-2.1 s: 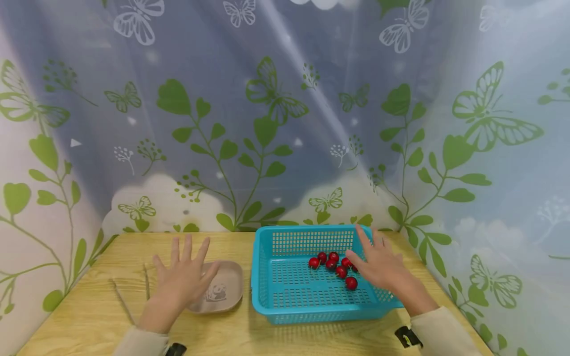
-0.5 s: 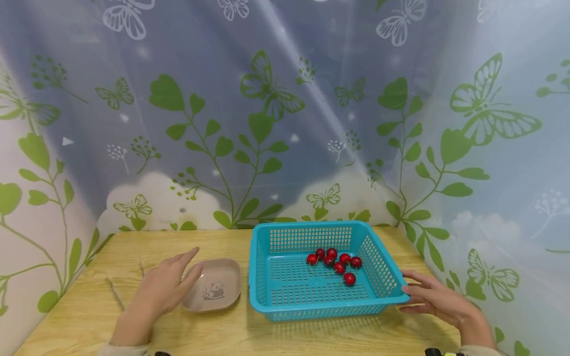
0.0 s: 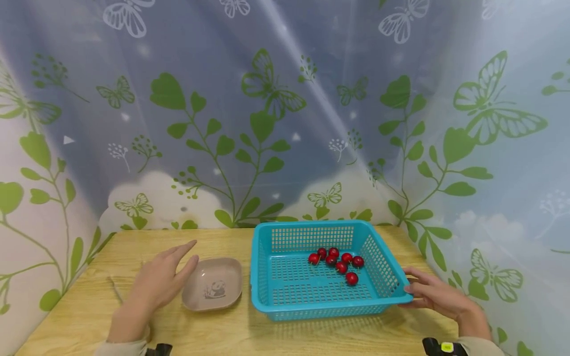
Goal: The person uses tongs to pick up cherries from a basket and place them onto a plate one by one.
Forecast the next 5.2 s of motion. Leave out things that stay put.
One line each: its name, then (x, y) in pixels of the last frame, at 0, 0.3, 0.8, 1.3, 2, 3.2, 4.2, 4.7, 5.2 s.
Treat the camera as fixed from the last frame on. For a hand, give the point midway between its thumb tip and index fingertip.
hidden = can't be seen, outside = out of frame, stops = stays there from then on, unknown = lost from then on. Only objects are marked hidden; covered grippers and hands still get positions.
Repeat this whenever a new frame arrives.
metal tongs: (134, 299) (134, 299) (134, 299) (134, 299) (134, 299) (135, 298) (137, 291) (141, 288) hidden
left hand: (204, 245) (203, 237) (209, 229) (210, 228) (198, 229) (155, 262) (148, 272) (150, 276) unknown
right hand: (395, 274) (395, 272) (394, 269) (390, 260) (393, 268) stops

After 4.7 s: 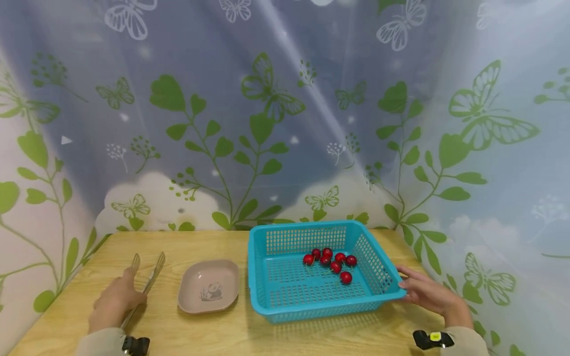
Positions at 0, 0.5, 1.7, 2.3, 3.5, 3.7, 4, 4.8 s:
metal tongs: (137, 292) hidden (176, 257) (196, 246) (218, 242) (224, 240) (234, 239) (250, 239)

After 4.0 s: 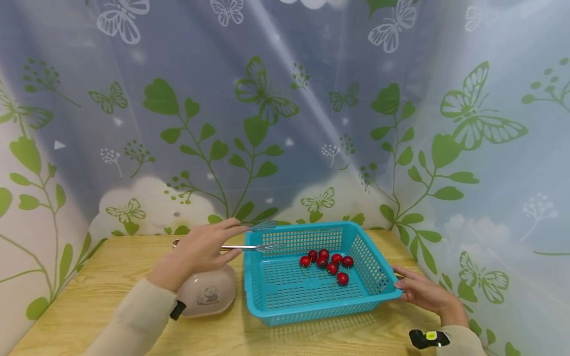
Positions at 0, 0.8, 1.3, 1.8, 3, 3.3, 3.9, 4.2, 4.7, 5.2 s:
metal tongs: (229, 241) (245, 241) (259, 244) (276, 246) (310, 256) (312, 260) (315, 263) (316, 263) (316, 262) (300, 251)
red cherry: (342, 279) (342, 279) (342, 279) (342, 279) (342, 279) (342, 279) (342, 279) (343, 280) (344, 280) (336, 263)
left hand: (248, 238) (262, 243) (273, 244) (291, 248) (320, 259) (323, 264) (324, 266) (325, 267) (325, 266) (314, 254)

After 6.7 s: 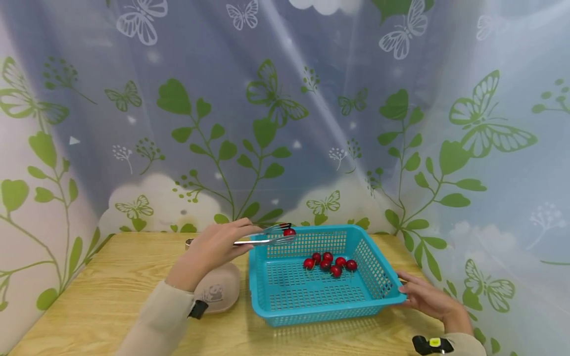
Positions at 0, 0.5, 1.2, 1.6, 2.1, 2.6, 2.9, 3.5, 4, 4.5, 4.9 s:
metal tongs: (242, 238) (226, 243) (198, 252) (186, 258) (178, 266) (176, 274) (176, 279) (179, 276) (181, 272) (184, 270) (187, 269)
red cherry: (289, 233) (276, 234) (249, 237) (238, 243) (230, 250) (228, 260) (230, 274) (224, 282) stops
left hand: (260, 238) (245, 240) (220, 247) (209, 252) (203, 260) (202, 269) (202, 272) (200, 269) (202, 266) (206, 264) (210, 262)

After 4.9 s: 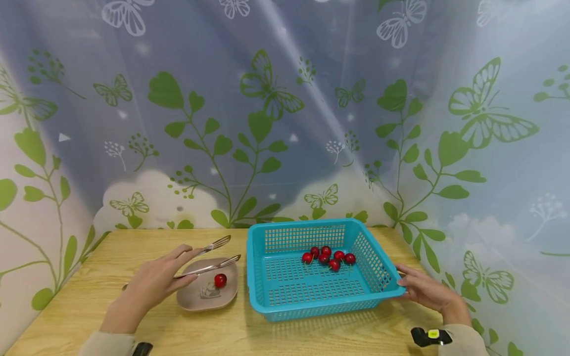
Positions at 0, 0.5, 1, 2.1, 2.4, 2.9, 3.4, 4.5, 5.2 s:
metal tongs: (183, 267) (191, 258) (210, 247) (244, 242) (251, 241) (263, 242) (273, 243) (281, 242) (283, 245)
left hand: (207, 260) (216, 251) (232, 241) (262, 240) (269, 240) (280, 242) (289, 242) (294, 243) (294, 248)

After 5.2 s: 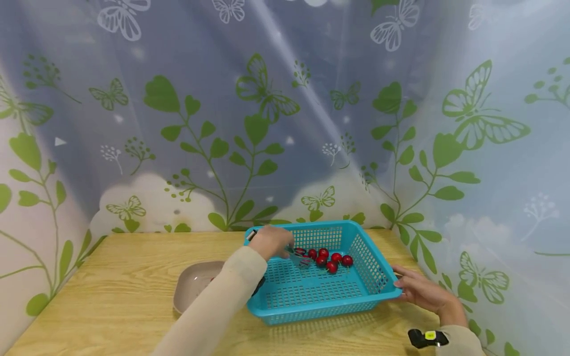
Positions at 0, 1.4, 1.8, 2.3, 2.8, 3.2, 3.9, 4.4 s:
metal tongs: (281, 247) (264, 237) (254, 233) (243, 233) (219, 238) (198, 244) (177, 254) (168, 263)
red cherry: (304, 261) (301, 239) (295, 231) (287, 225) (268, 224) (249, 228) (229, 234) (220, 242)
left hand: (291, 250) (278, 237) (268, 233) (259, 232) (239, 233) (220, 238) (201, 246) (194, 254)

